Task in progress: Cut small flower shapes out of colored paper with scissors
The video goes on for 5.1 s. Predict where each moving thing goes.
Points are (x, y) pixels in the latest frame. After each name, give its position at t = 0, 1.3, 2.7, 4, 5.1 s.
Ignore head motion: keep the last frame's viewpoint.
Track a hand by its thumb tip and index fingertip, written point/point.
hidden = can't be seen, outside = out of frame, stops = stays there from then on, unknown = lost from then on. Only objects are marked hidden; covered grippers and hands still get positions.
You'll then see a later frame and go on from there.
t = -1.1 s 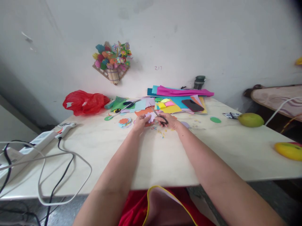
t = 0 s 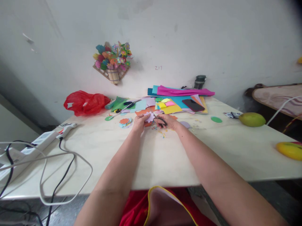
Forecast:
right hand: (153, 121)/(157, 121) (148, 120)/(154, 121) (148, 122)/(153, 121) (148, 122)/(153, 121) (152, 115)/(158, 113)

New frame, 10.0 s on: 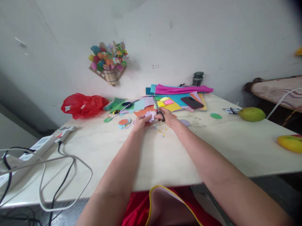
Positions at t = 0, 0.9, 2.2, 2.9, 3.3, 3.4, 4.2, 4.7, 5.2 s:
left hand: (154, 115)/(151, 117) (156, 118)/(153, 118) (153, 113)/(150, 116) (151, 113)/(147, 108) (150, 117)/(149, 108) (151, 117)/(148, 106) (155, 114)/(152, 116) stops
right hand: (152, 115)/(155, 111) (153, 114)/(156, 110) (153, 115)/(156, 111) (154, 114)/(157, 111) (157, 113)/(160, 110) (158, 114)/(159, 111) (157, 113)/(159, 110) (155, 116)/(157, 111) (155, 115)/(156, 110)

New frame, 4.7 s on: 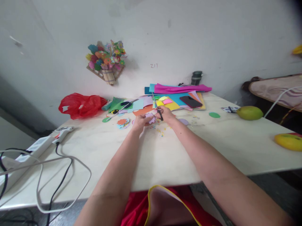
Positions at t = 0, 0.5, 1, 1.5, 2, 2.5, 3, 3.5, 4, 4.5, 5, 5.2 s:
black-handled scissors: (157, 109) (157, 109) (158, 110) (154, 117) stops
lavender paper flower: (151, 117) (149, 116) (147, 115) stops
left hand: (155, 116)/(151, 118) (155, 116)/(152, 117) (152, 114)/(149, 115) (149, 113)/(147, 115) stops
right hand: (154, 115)/(155, 110) (154, 114)/(155, 110) (150, 115)/(155, 114) (149, 122)/(154, 121) (148, 122)/(153, 121) (149, 122)/(153, 121) (148, 122)/(153, 121) (148, 122)/(153, 121) (148, 122)/(153, 121) (147, 120)/(153, 121) stops

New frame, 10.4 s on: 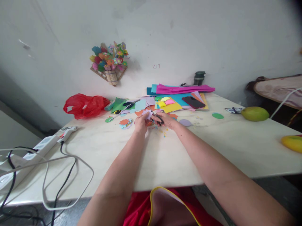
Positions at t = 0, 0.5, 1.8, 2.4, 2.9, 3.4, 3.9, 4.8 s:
black-handled scissors: (156, 116) (156, 116) (157, 114) (160, 111) (158, 115) (157, 117) stops
left hand: (150, 111)/(147, 113) (150, 111)/(147, 113) (150, 111)/(147, 113) (156, 114)/(152, 117) (155, 115)/(151, 117) (154, 113)/(150, 115) stops
right hand: (147, 118)/(155, 120) (147, 118)/(155, 120) (149, 117)/(156, 118) (152, 116)/(156, 114) (152, 120)/(157, 120) stops

